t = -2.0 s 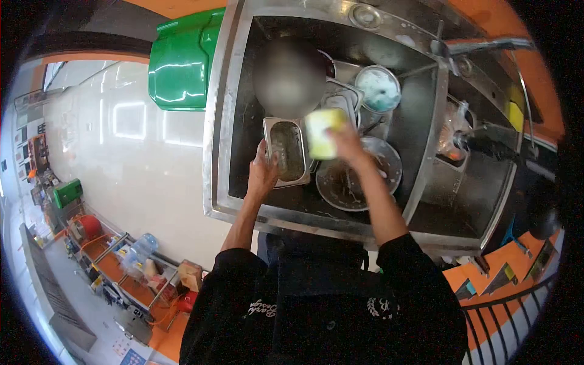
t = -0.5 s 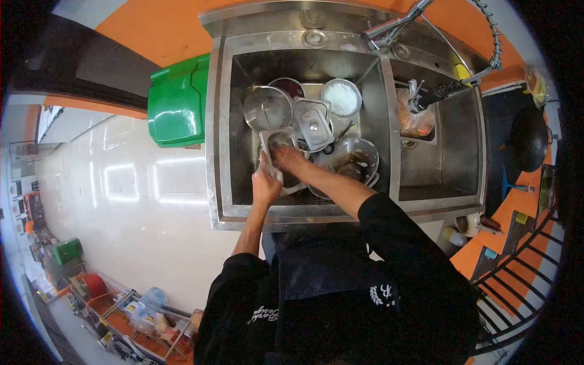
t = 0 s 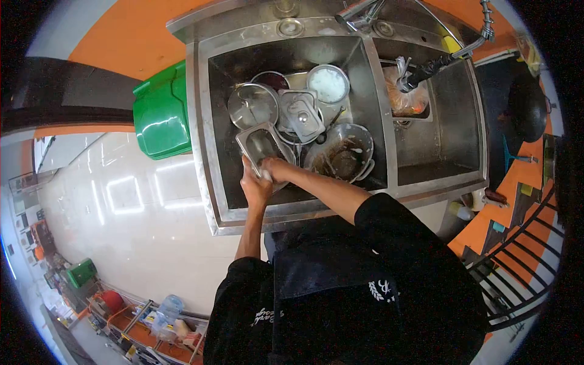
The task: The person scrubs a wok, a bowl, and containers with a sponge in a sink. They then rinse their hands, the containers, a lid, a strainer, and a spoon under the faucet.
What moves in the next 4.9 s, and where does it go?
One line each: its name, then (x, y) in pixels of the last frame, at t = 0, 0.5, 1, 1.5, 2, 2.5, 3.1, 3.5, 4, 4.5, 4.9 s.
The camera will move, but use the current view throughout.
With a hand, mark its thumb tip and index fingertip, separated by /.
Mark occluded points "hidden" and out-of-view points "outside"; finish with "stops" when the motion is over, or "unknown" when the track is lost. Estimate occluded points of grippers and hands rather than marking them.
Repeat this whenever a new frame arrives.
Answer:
deep rectangular steel container: (263, 151) (263, 156) (268, 154) (273, 163) (275, 173) (267, 166) (255, 146) (248, 156) (252, 160) (278, 163) (285, 157)
yellow sponge: hidden (264, 151) (266, 157) (271, 153) (268, 133) (265, 141) (259, 168) (283, 159) (266, 147) (282, 136) (286, 132)
left hand: (263, 168)/(244, 152) (262, 174)/(246, 155) (265, 175)/(252, 156) (269, 178)/(255, 160) (272, 182)/(254, 164) (262, 175)/(248, 159) (249, 155)/(236, 151) (245, 170)/(231, 156) (248, 170)/(248, 161) (262, 177)/(264, 166) (273, 173)/(274, 166)
right hand: (265, 176)/(264, 172) (254, 158)/(254, 155) (272, 174)/(271, 173) (261, 158)/(262, 153) (267, 141)/(270, 133) (269, 143)/(269, 132) (261, 171)/(253, 163) (293, 165)/(287, 154) (277, 163)/(271, 152) (291, 138)/(280, 139) (298, 131)/(291, 136)

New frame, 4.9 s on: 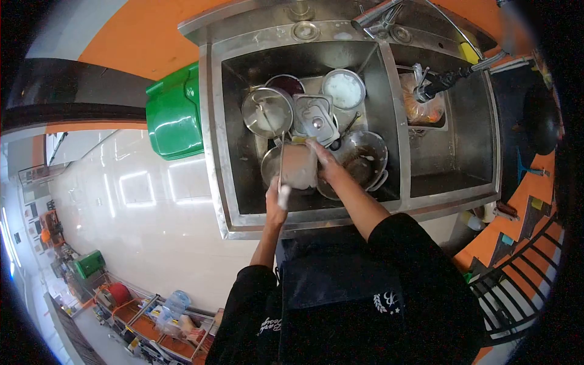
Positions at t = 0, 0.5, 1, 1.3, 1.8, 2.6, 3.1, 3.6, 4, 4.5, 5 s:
deep rectangular steel container: (297, 166) (283, 171) (283, 169) (292, 169) (280, 173) (283, 169) (326, 159) (318, 163) (334, 170) (339, 163) (336, 165)
yellow sponge: (299, 141) (281, 162) (295, 160) (299, 162) (305, 164) (301, 190) (307, 175) (316, 157) (339, 161) (359, 153) (348, 96)
left hand: (285, 183)/(286, 175) (272, 164)/(282, 164) (263, 166)/(278, 160) (270, 174)/(279, 170) (274, 180)/(278, 174) (265, 176)/(270, 173) (307, 166)/(310, 160) (308, 154)/(315, 155) (320, 163)/(329, 159) (331, 172)/(331, 172) (324, 184)/(319, 181)
right hand: (311, 139)/(304, 144) (284, 159)/(285, 142) (292, 173)/(299, 158) (310, 146)/(301, 146) (277, 173)/(276, 166) (303, 158)/(288, 162) (339, 145)/(325, 149) (309, 162)/(306, 156) (337, 183)/(330, 180) (363, 142)/(357, 136) (355, 99)/(357, 96)

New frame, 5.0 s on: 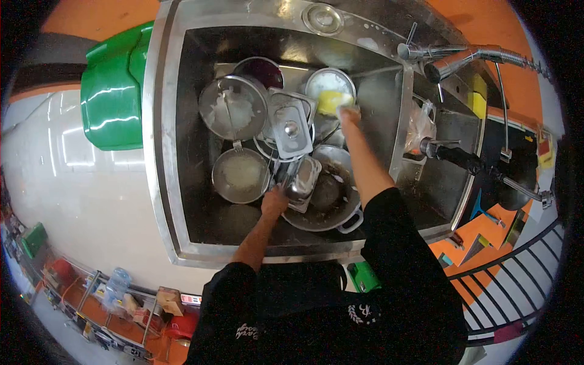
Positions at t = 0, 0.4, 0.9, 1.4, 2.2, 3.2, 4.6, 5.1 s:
yellow sponge: (334, 102) (333, 103) (342, 97) (313, 73) (188, 25) stops
round steel soap bowl: (330, 89) (330, 89) (340, 91) (307, 68) (185, 22) stops
left hand: (284, 199)/(279, 193) (281, 194)/(275, 194) (282, 196)/(279, 192) (284, 196)/(279, 191) (246, 198)/(244, 189) (286, 164)/(284, 157) (382, 46)/(389, 43) (411, 61)/(410, 53)
right hand: (341, 109)/(345, 105) (334, 110)/(335, 109) (350, 114)/(356, 109) (337, 95)/(339, 83) (213, 32)/(218, 22) (381, 50)/(409, 42) (390, 39)/(383, 42) (410, 52)/(392, 49)

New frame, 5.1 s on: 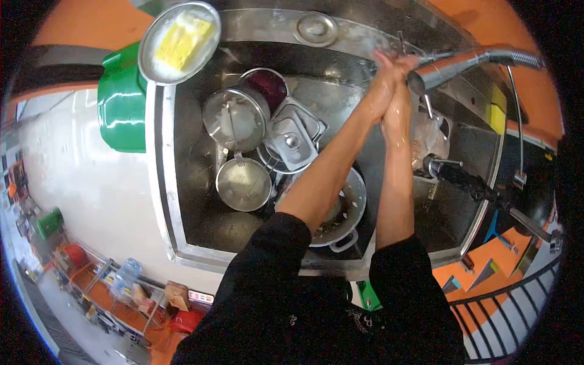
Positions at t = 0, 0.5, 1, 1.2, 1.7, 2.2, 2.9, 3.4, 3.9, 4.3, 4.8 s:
narrow steel lid with knob: (292, 142) (292, 142) (292, 142) (292, 142) (292, 142) (303, 130) (347, 102) (367, 118) (366, 113) (370, 113) (361, 91)
square steel lid with handle: (304, 120) (304, 120) (304, 120) (304, 120) (304, 120) (315, 110) (358, 111) (377, 120) (380, 112) (381, 110) (374, 79)
left hand: (405, 69)/(408, 60) (405, 67)/(406, 63) (406, 73)/(406, 63) (405, 74)/(404, 65) (337, 114)/(335, 94) (314, 126)/(285, 126) (351, 104)/(333, 71) (378, 81)/(372, 63) (382, 70)/(373, 69) (385, 84)/(380, 73) (349, 79)/(355, 56)
right hand: (406, 59)/(388, 56) (406, 63)/(376, 52) (409, 69)/(386, 55) (412, 59)/(386, 43) (374, 42)/(360, 62) (317, 115)/(321, 109) (355, 91)/(343, 75) (372, 71)/(376, 67) (386, 61)/(390, 69) (389, 85)/(388, 82) (379, 84)/(384, 75)

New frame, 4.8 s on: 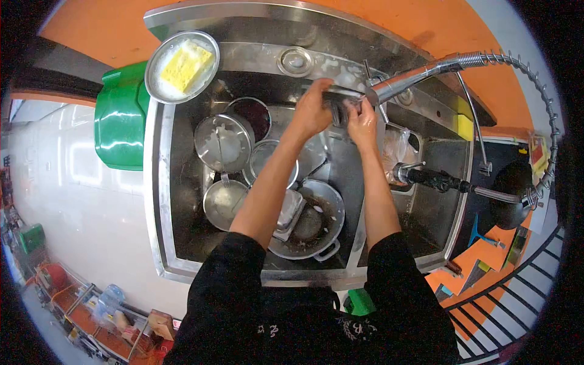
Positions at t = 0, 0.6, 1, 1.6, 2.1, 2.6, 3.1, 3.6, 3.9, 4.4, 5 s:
narrow steel lid with knob: (333, 111) (315, 185) (306, 182) (312, 183) (319, 171) (307, 195) (308, 169) (313, 128) (342, 115) (335, 107) (333, 109)
square steel lid with handle: (345, 102) (335, 118) (327, 114) (307, 111) (310, 115) (316, 128) (320, 109) (335, 170) (338, 164) (351, 165) (362, 165)
left hand: (323, 103)/(328, 83) (304, 141)/(307, 141) (315, 144)/(303, 150) (308, 146)/(304, 154) (295, 109)/(302, 129) (305, 155)/(298, 166) (303, 142)/(297, 137) (312, 131)/(309, 98) (350, 111)/(352, 99) (371, 123)/(372, 111) (313, 112)/(300, 98)
right hand: (349, 106)/(353, 98) (353, 90)/(362, 93) (344, 85)/(359, 75) (335, 104)/(337, 101) (333, 127)/(328, 118) (343, 103)/(339, 112) (359, 87)/(351, 92) (358, 124)/(350, 125) (354, 110)/(354, 104) (377, 100)/(366, 96) (366, 107)/(365, 107)

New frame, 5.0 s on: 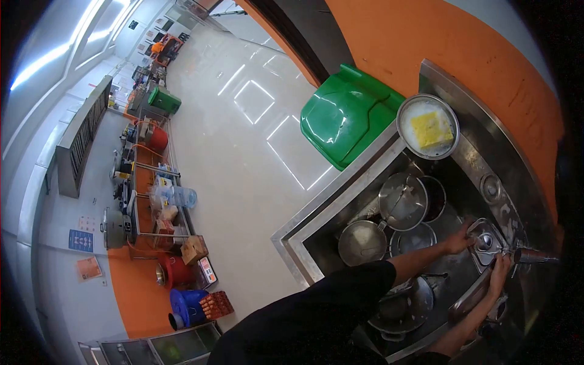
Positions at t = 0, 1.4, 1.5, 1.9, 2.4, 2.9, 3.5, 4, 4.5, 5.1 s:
deep rectangular steel container: (378, 284) (378, 284) (378, 284) (382, 291) (383, 289) (456, 238) (468, 243) (462, 243) (462, 250) (452, 226)
narrow steel lid with knob: (486, 242) (475, 237) (478, 242) (485, 234) (472, 262) (440, 295) (443, 283) (443, 286) stops
square steel lid with handle: (469, 297) (460, 286) (466, 281) (475, 281) (449, 307) (413, 330) (416, 315) (418, 320) (421, 321) (424, 321)
left hand: (474, 233)/(473, 215) (478, 257)/(491, 243) (474, 257)/(485, 236) (409, 276)/(416, 260) (389, 295)/(402, 266) (462, 260)/(490, 246) (487, 258)/(499, 256) (481, 263)/(491, 267) (472, 265)/(492, 238) (456, 255)/(478, 229)
right hand: (501, 256)/(500, 256) (496, 237)/(489, 243) (502, 236)/(491, 244) (506, 234)/(504, 239) (492, 269)/(484, 274) (461, 300)/(454, 303) (458, 287)/(451, 292) (459, 289)/(453, 296) (462, 290)/(455, 294) (465, 290)/(457, 294)

